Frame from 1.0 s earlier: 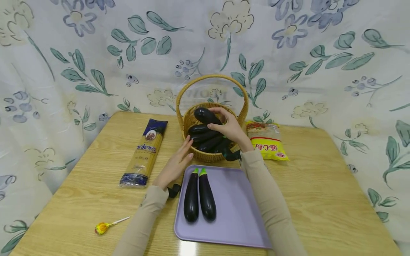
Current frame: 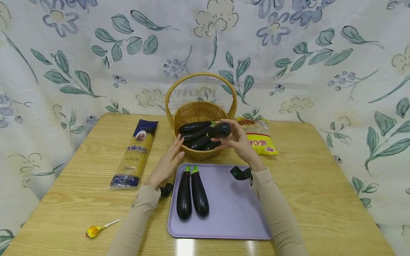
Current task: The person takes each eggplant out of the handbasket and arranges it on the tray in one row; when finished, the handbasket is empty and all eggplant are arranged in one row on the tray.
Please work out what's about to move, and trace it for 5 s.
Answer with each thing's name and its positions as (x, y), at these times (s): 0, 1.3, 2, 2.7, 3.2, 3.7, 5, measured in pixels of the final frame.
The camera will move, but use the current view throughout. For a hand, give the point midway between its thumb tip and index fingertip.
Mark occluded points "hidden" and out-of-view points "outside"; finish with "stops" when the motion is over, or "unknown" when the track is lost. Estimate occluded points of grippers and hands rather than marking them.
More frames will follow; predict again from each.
dark purple eggplant: (220, 130) (225, 166) (220, 180) (207, 195) stops
right hand: (216, 131) (222, 167) (218, 187) (205, 200) (202, 187) stops

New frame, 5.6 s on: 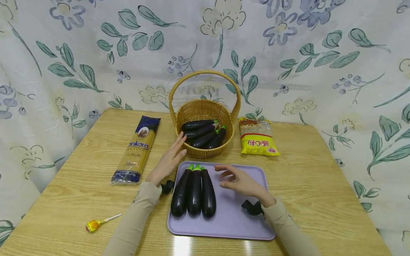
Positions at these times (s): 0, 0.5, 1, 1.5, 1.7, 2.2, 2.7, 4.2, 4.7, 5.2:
dark purple eggplant: (217, 140) (217, 140) (217, 140) (217, 140) (217, 140) (217, 140) (217, 140) (205, 137) (208, 129) (209, 125)
right hand: (213, 176) (216, 144) (211, 123) (206, 120) (204, 120) (202, 123) (204, 125) (205, 125) (208, 121) (209, 116)

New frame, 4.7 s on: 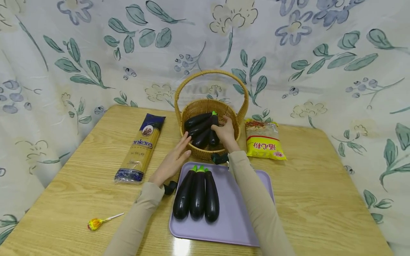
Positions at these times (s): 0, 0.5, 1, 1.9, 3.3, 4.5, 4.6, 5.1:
dark purple eggplant: (214, 131) (215, 127) (219, 127) (219, 134) (230, 152) (236, 174) (235, 175) (231, 180)
right hand: (214, 121) (215, 116) (219, 117) (220, 122) (229, 140) (234, 161) (233, 161) (229, 166)

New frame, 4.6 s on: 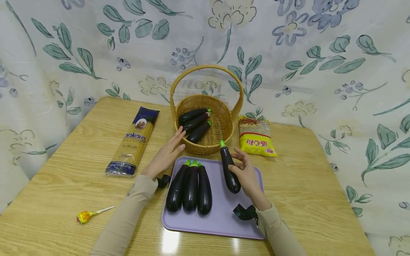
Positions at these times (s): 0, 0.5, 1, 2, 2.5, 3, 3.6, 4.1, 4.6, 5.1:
dark purple eggplant: (229, 170) (225, 175) (224, 182) (216, 190) stops
right hand: (228, 157) (223, 161) (218, 167) (212, 174) (213, 173) (214, 171) (215, 171) (214, 171) (214, 162) (215, 146)

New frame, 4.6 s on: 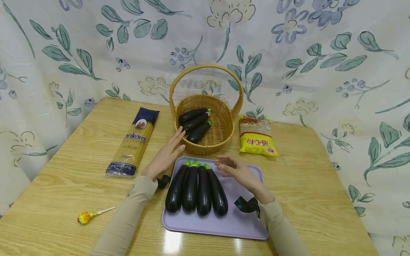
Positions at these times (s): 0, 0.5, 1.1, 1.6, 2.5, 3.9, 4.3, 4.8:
right hand: (214, 162) (215, 146) (212, 132) (211, 123) (210, 117) (205, 118) stops

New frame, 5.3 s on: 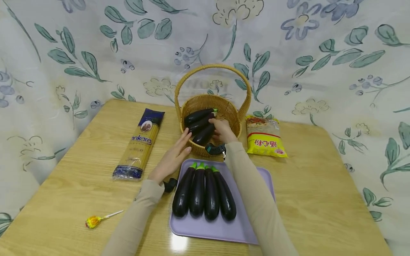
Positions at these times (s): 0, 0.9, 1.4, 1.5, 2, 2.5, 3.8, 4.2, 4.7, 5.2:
dark purple eggplant: (204, 134) (203, 134) (203, 133) (203, 133) (204, 128) (205, 127) (215, 133) (221, 142) (227, 149) (232, 153)
right hand: (209, 120) (209, 123) (207, 123) (207, 123) (209, 117) (208, 114) (215, 117) (220, 124) (225, 131) (228, 135)

